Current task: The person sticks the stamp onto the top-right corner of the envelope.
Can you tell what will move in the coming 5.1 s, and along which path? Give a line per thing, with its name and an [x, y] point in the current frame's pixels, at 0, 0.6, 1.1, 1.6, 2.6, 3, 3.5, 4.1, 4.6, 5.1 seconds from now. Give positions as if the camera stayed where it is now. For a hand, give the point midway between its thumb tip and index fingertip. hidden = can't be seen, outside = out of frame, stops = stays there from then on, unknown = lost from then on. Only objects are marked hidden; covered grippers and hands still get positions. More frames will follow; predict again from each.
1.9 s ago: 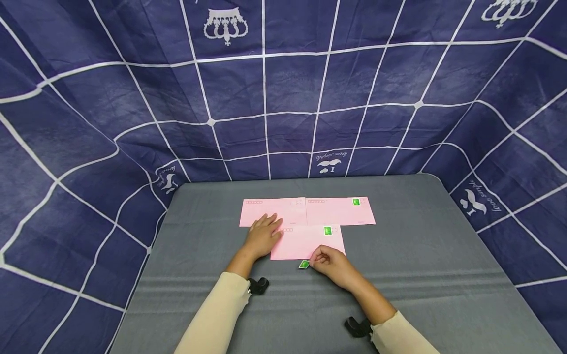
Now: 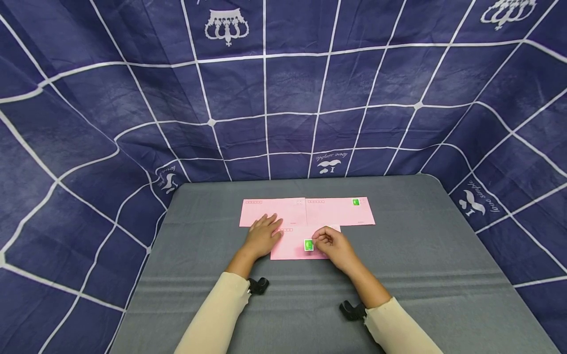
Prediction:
green postage stamp: [308, 245] [308, 238] [309, 232] [309, 225] [307, 217] [305, 214] [302, 212] [301, 208] stops
right hand: [311, 244] [311, 237] [311, 230] [310, 223] [308, 214] [306, 212] [304, 209] [302, 206] stops

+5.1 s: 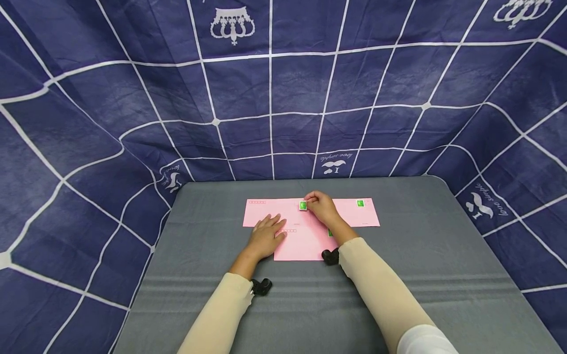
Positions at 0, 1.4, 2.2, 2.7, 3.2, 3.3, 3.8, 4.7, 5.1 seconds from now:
right hand: [303, 203] [298, 199] [297, 200] [297, 201] [298, 200] [298, 201] [301, 200] [310, 196] [314, 196]

